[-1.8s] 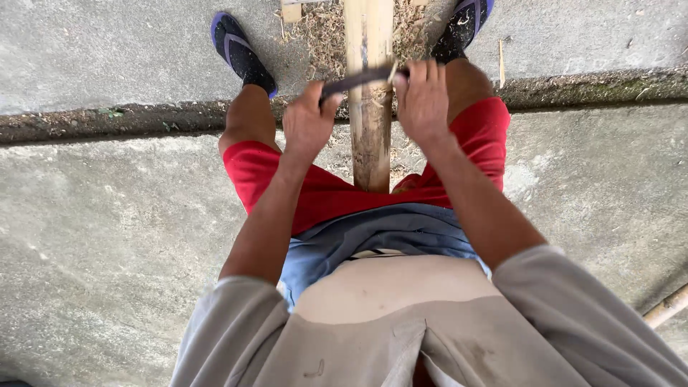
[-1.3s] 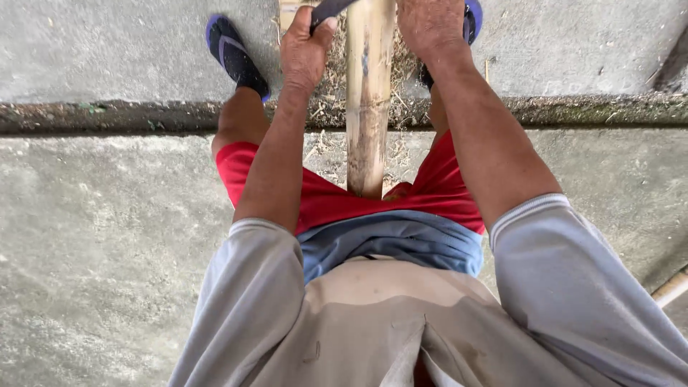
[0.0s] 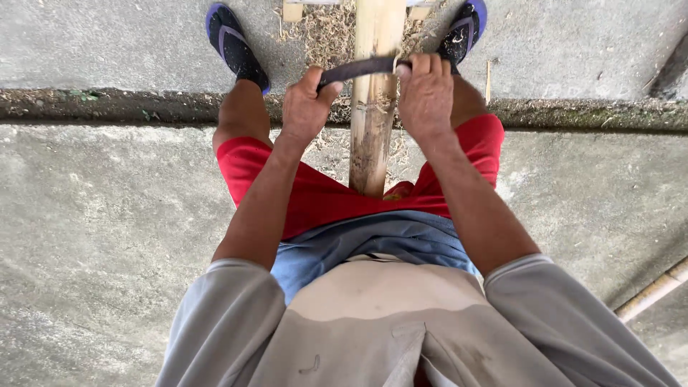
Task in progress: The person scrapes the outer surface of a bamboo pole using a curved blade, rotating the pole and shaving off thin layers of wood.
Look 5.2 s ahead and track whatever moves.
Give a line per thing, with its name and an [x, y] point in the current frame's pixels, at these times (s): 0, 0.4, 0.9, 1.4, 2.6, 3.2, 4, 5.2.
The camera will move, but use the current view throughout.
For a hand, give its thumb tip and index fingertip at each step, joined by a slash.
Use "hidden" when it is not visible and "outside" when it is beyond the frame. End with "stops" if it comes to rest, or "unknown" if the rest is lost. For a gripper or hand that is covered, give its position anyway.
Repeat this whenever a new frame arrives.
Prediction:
curved metal blade: [357, 68] [360, 28] [350, 27] [345, 24] [344, 49] [349, 88] [347, 62] [366, 63]
left hand: [339, 74]/[329, 76] [343, 46]/[332, 51] [330, 44]/[322, 45] [329, 43]/[324, 45] [330, 63]/[323, 63] [331, 90]/[319, 91] [335, 81]/[327, 85] [328, 77]/[326, 75]
right hand: [404, 57]/[416, 50] [409, 19]/[430, 14] [392, 22]/[410, 16] [394, 16]/[406, 20] unknown

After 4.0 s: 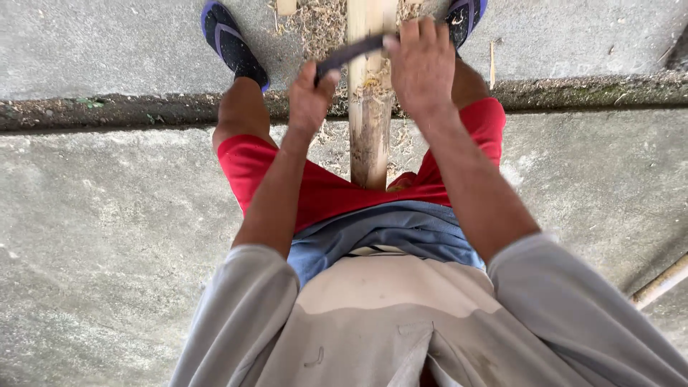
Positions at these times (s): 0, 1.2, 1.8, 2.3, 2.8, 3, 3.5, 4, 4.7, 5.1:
curved metal blade: [349, 52] [370, 52] [372, 63] [375, 66] [376, 74] [377, 65] [375, 72] [372, 77] [372, 75] [365, 63]
thick bamboo pole: [371, 77] [369, 83] [366, 90] [370, 91] [369, 95] [369, 89] [369, 95] [366, 98] [368, 98] [368, 92]
right hand: [385, 51]/[402, 44] [341, 149]/[385, 125] [338, 142]/[388, 118] stops

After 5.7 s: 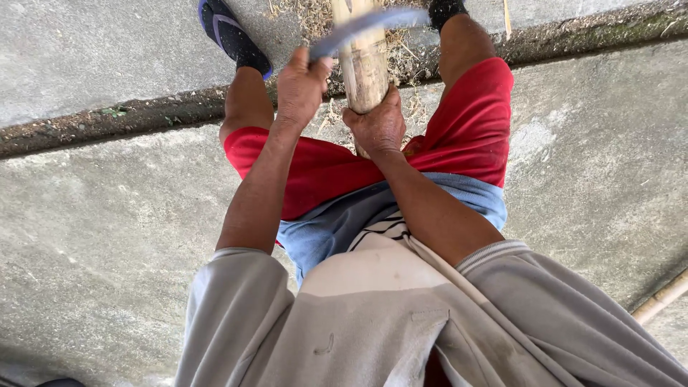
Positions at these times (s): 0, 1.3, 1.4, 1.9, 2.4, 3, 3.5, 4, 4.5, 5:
curved metal blade: [355, 27] [364, 22] [367, 35] [365, 33] [353, 12] [373, 34] [370, 32] [362, 25] [339, 14] [331, 17]
thick bamboo pole: [362, 54] [371, 49] stops
left hand: [335, 71]/[328, 76] [334, 53]/[328, 59] [342, 59]/[332, 65] [340, 60]/[332, 63] [345, 60]/[339, 64] [345, 62]/[343, 63] [347, 62]/[343, 66] [341, 63]/[339, 67] [339, 60]/[334, 64] [333, 61]/[331, 62]

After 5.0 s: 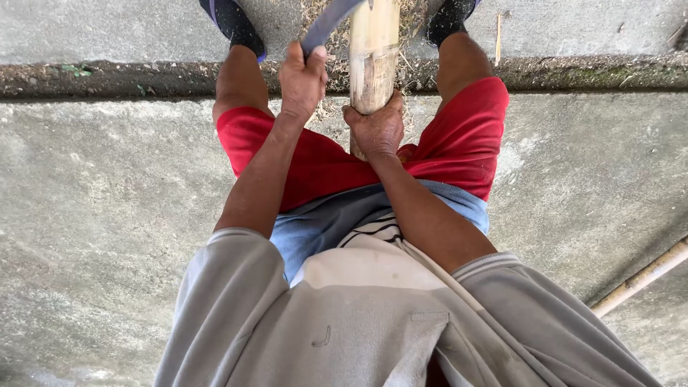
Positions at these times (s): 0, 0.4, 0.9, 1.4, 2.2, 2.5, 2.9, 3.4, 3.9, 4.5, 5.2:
curved metal blade: [335, 11] [368, 29] [354, 19] [360, 25] [358, 35] [354, 19] [356, 32] [357, 82] [358, 64] [357, 62] [349, 44]
left hand: [331, 55]/[328, 55] [342, 64]/[339, 67] [340, 65]/[335, 71] [343, 66]/[336, 70] [330, 71]/[326, 76] [335, 54]/[322, 60] [337, 62]/[326, 69] [340, 91]/[326, 92] [341, 76]/[331, 80] [341, 76]/[331, 79] [338, 77]/[340, 83]
right hand: [346, 109]/[394, 88] [346, 107]/[396, 86] [348, 107]/[396, 86] [348, 110]/[392, 88] [394, 43]/[413, 21] [383, 7]/outside [385, 16]/[402, 5] [400, 58]/[408, 57] [397, 33]/[411, 26] [392, 34]/[414, 24] [373, 30]/[394, 26]

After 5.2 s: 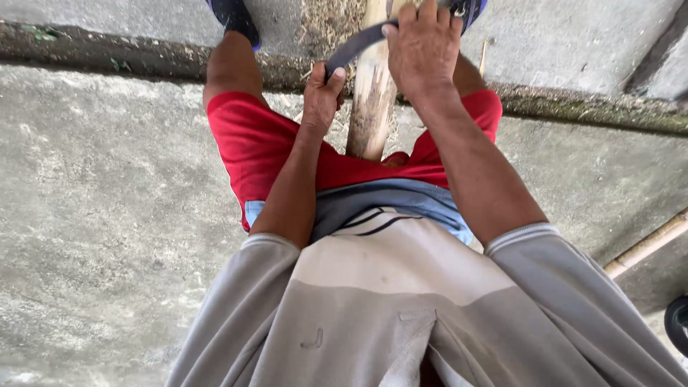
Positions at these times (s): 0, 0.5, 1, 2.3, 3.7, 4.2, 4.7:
curved metal blade: [356, 43] [362, 52] [362, 65] [365, 27] [232, 98] [232, 101] [235, 95]
thick bamboo pole: [377, 60] [377, 60] [377, 60] [377, 60] [392, 9] hidden hidden
left hand: [339, 75]/[338, 81] [345, 70]/[333, 72] [344, 73]/[334, 77] [340, 55]/[323, 51] [239, 136]/[242, 149] stops
right hand: [386, 31]/[406, 31] [393, 40]/[416, 33] [394, 50]/[414, 41] [401, 22]/[415, 17] [364, 41]/[416, 7] unknown

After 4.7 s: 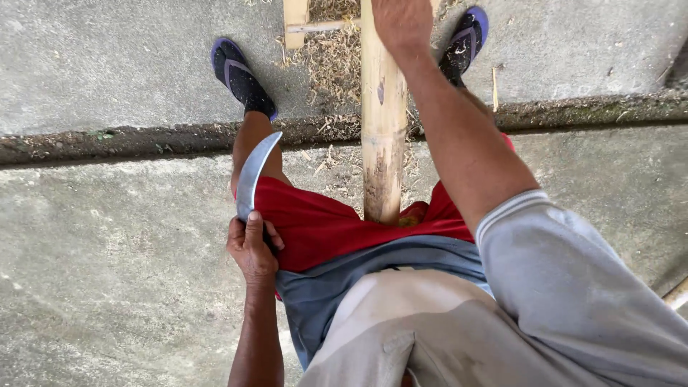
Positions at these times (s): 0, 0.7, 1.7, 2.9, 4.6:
curved metal blade: [249, 178] [258, 179] outside hidden [372, 30]
thick bamboo pole: hidden [385, 107] [382, 78] [383, 80] [368, 86]
left hand: [253, 213]/[258, 227] [258, 211]/[260, 226] outside outside [341, 44]/[333, 46]

